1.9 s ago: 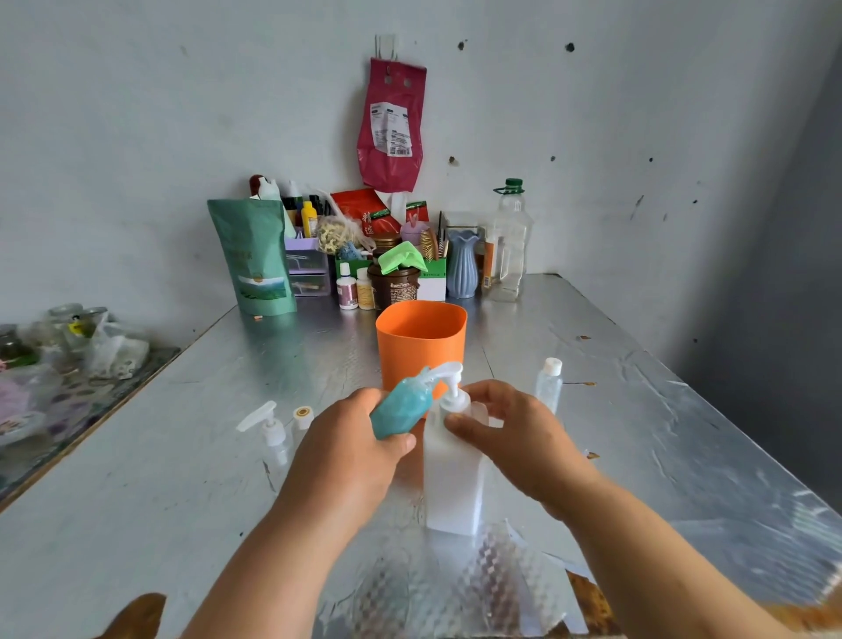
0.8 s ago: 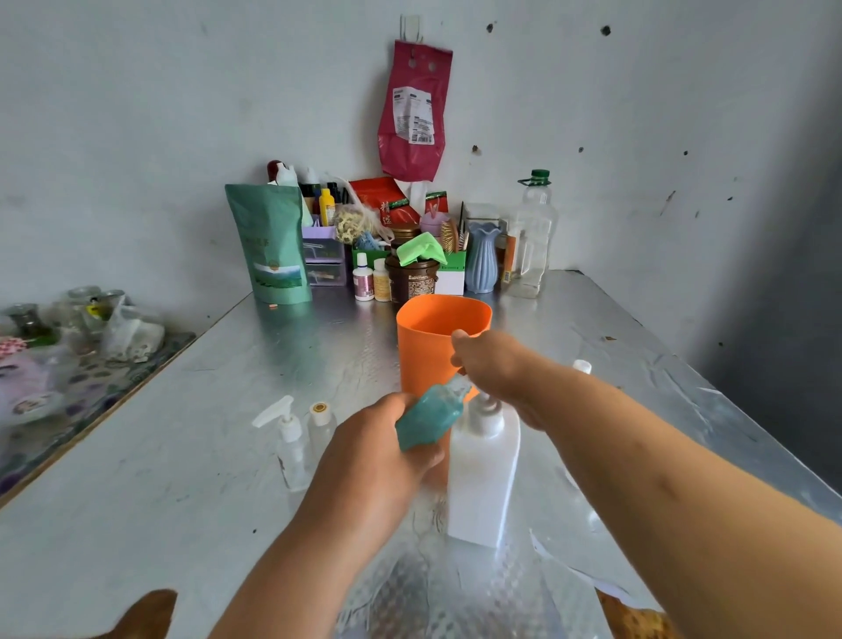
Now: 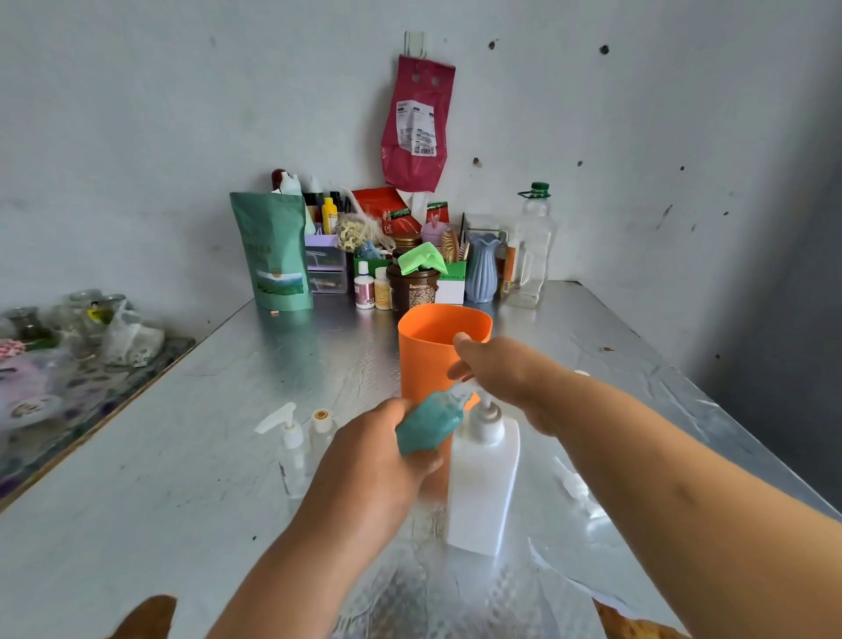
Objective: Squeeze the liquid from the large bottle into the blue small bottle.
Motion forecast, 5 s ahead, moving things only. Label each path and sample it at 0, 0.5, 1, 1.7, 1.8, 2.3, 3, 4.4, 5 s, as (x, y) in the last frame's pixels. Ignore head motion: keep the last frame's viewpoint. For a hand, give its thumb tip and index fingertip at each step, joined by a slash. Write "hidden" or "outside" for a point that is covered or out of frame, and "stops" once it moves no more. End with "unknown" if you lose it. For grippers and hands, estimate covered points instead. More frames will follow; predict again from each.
right hand: (456, 334)/(445, 378) (469, 375)/(460, 386) (462, 341)/(446, 373) (460, 332)/(441, 368) (462, 335)/(443, 368) (462, 351)/(440, 387) (463, 349)/(445, 380) (459, 356)/(442, 389) (458, 346)/(442, 383)

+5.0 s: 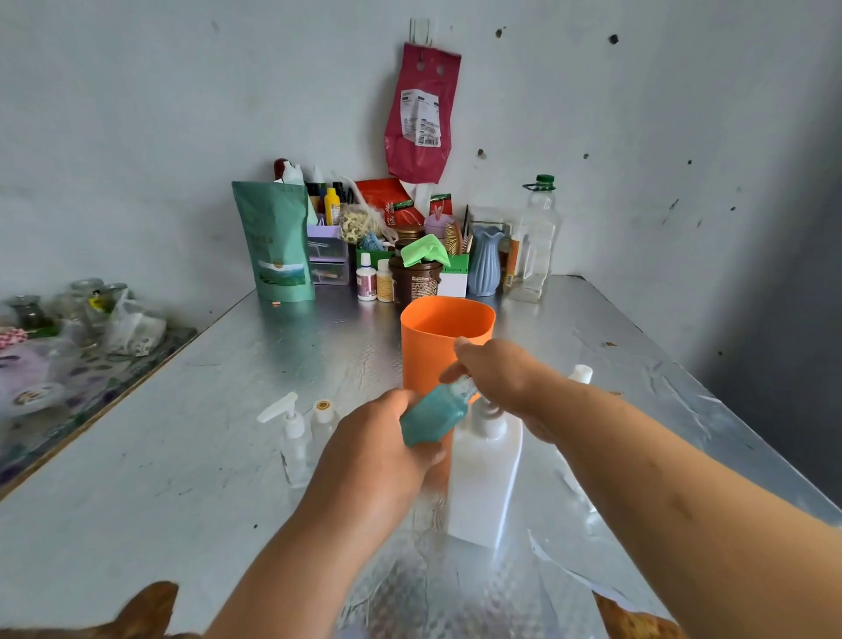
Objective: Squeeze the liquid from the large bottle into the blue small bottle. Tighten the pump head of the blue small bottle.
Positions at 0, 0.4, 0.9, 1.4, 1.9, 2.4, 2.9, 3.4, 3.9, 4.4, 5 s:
small blue bottle: (434, 414) (435, 422) (433, 415) (434, 424) (433, 418) (433, 423) (430, 419) (425, 430) (426, 432) (427, 431) (411, 452)
left hand: (445, 437)/(437, 407) (446, 446)/(439, 414) (447, 438)/(437, 409) (449, 448)/(439, 417) (445, 439)/(437, 408) (450, 446)/(440, 416) (446, 448)/(439, 416) (437, 465)/(434, 430) (436, 475)/(434, 435) (441, 469)/(437, 433) (427, 478)/(421, 454)
right hand: (462, 337)/(445, 375) (465, 344)/(440, 382) (461, 336)/(442, 377) (465, 345)/(440, 384) (464, 342)/(439, 377) (464, 347)/(443, 384) (466, 327)/(436, 374) (466, 318)/(435, 371) (474, 305)/(436, 365) (469, 309)/(440, 354) (502, 437)/(504, 416)

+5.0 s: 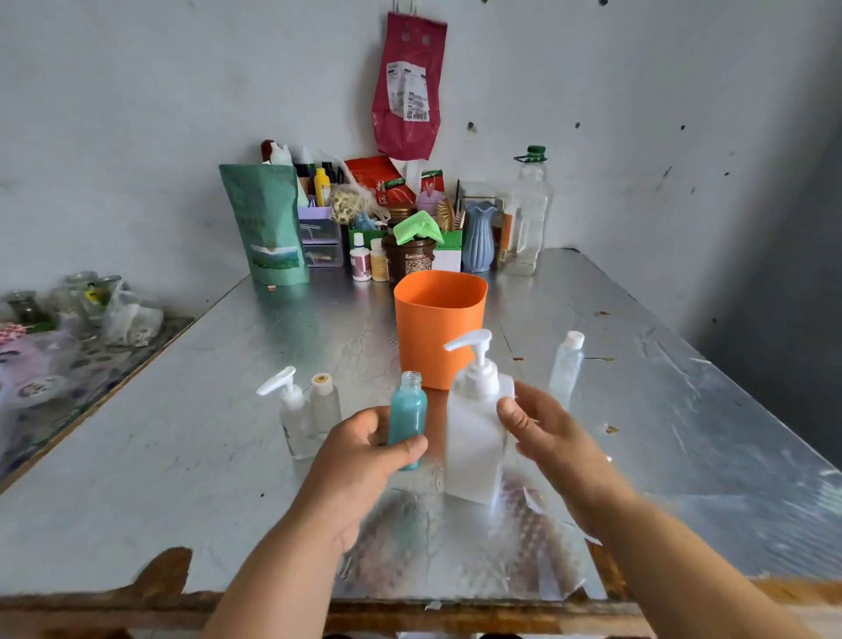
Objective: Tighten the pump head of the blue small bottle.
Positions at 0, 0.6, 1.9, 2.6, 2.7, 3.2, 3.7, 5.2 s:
large white pump bottle: (478, 435) (481, 400) (484, 384) stops
small blue bottle: (408, 419) (411, 449) (415, 452) (413, 452) (412, 451) (413, 454) (407, 457) (401, 458)
small white pump head: (569, 443) (569, 443) (452, 412) (417, 410) (416, 397) (420, 406) hidden (407, 408)
left hand: (424, 443)/(418, 420) (432, 468)/(418, 434) (432, 467)/(418, 432) (428, 464)/(414, 432) (430, 463)/(413, 430) (429, 463)/(413, 428) (425, 459)/(411, 432) (428, 457)/(417, 436)
right hand: (494, 398)/(498, 382) (468, 434)/(499, 398) (453, 417)/(445, 397) (428, 405)/(397, 388) (426, 393)/(396, 373) (432, 398)/(399, 383) (391, 424)/(384, 393) (381, 426)/(405, 407)

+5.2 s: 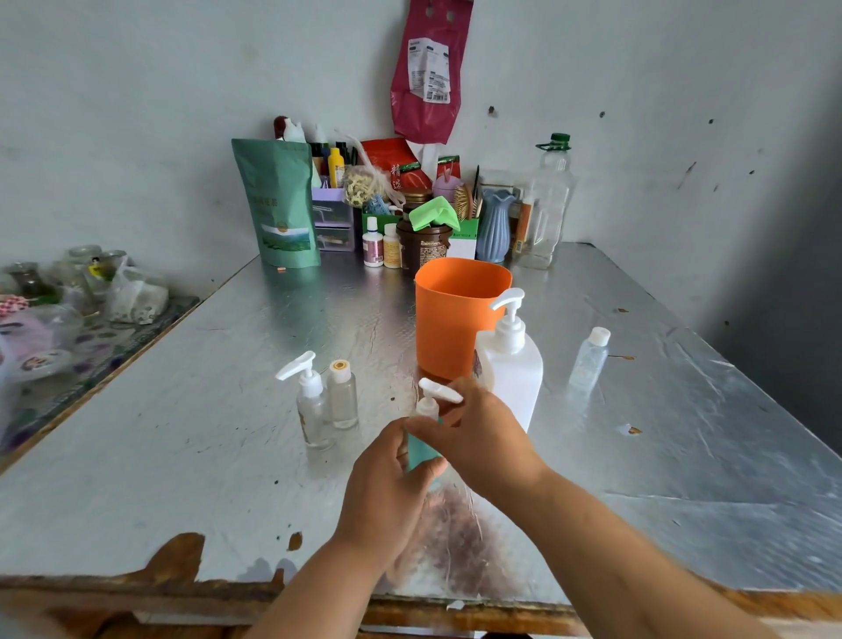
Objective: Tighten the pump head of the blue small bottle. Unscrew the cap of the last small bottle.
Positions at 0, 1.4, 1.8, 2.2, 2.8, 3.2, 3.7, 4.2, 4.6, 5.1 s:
small blue bottle: (421, 449) (422, 448) (422, 437) (415, 404) (462, 457) (425, 408) (399, 390) stops
small white pump head: (433, 398) (426, 398) (421, 391) (415, 360) (483, 408) (427, 362) (396, 347) stops
small clear bottle: (588, 365) (588, 365) (588, 365) (588, 365) (588, 365) (588, 365) (588, 365) (597, 375) (573, 446) (455, 464)
small white screw cap: (599, 336) (599, 336) (599, 336) (599, 336) (599, 336) (599, 336) (599, 336) (605, 357) (600, 408) (484, 437)
left hand: (449, 449)/(439, 427) (450, 449)/(440, 426) (442, 449)/(422, 419) (433, 413)/(417, 400) (477, 470)/(482, 418) (448, 422)/(427, 397) (406, 400)/(392, 394) (406, 426)/(407, 423) (476, 453)/(472, 454) (475, 485)/(467, 428)
right hand: (404, 416)/(427, 397) (412, 422)/(434, 394) (588, 387)/(577, 399) (574, 419)/(567, 430) (467, 421)/(505, 444) (547, 380)/(550, 366) (580, 367)/(629, 343) (616, 357)/(610, 340) (574, 394)/(601, 413) (466, 437)/(461, 418)

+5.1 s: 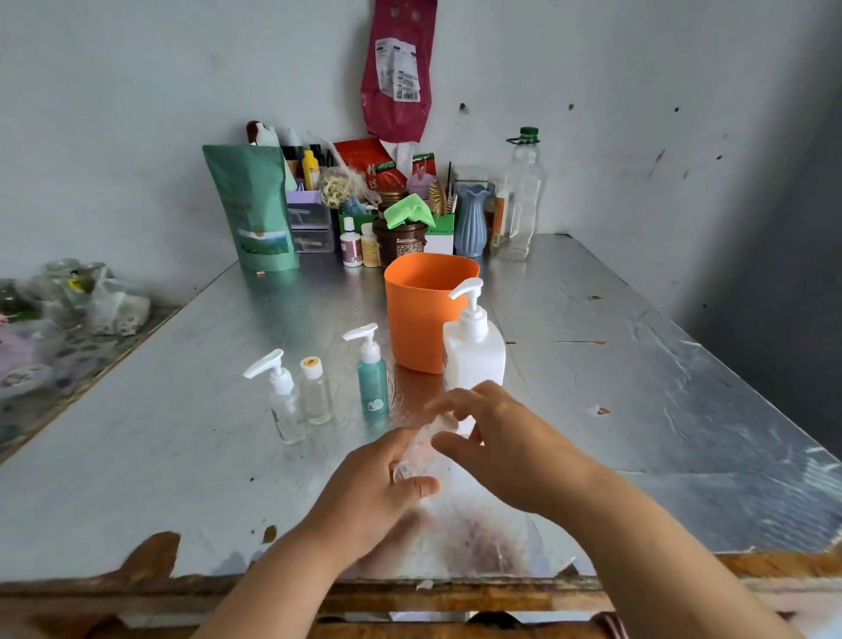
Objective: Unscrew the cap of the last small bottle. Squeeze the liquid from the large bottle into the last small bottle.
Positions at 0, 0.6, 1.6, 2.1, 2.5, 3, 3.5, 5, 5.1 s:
large white pump bottle: (475, 360) (475, 360) (475, 360) (475, 360) (475, 360) (457, 389) (468, 404) stops
small clear bottle: (421, 451) (415, 452) (416, 450) (413, 447) (411, 443) (402, 437) (417, 371) (425, 361) (425, 360)
small white screw cap: (445, 422) (434, 421) (474, 357) hidden hidden hidden (539, 416) stops
left hand: (443, 470)/(435, 416) (433, 470)/(423, 428) (436, 471)/(426, 426) (432, 473)/(424, 430) (435, 469)/(425, 428) (421, 460)/(415, 423) (438, 396)/(427, 376) (446, 383)/(431, 370) (446, 383)/(431, 369)
right hand: (428, 423)/(424, 406) (417, 421)/(415, 394) (469, 362)/(466, 337) (548, 427)/(538, 406) (498, 366)/(521, 348) (450, 389)/(474, 344) (473, 252)/(470, 279) (461, 299)/(431, 301) (460, 298)/(430, 297)

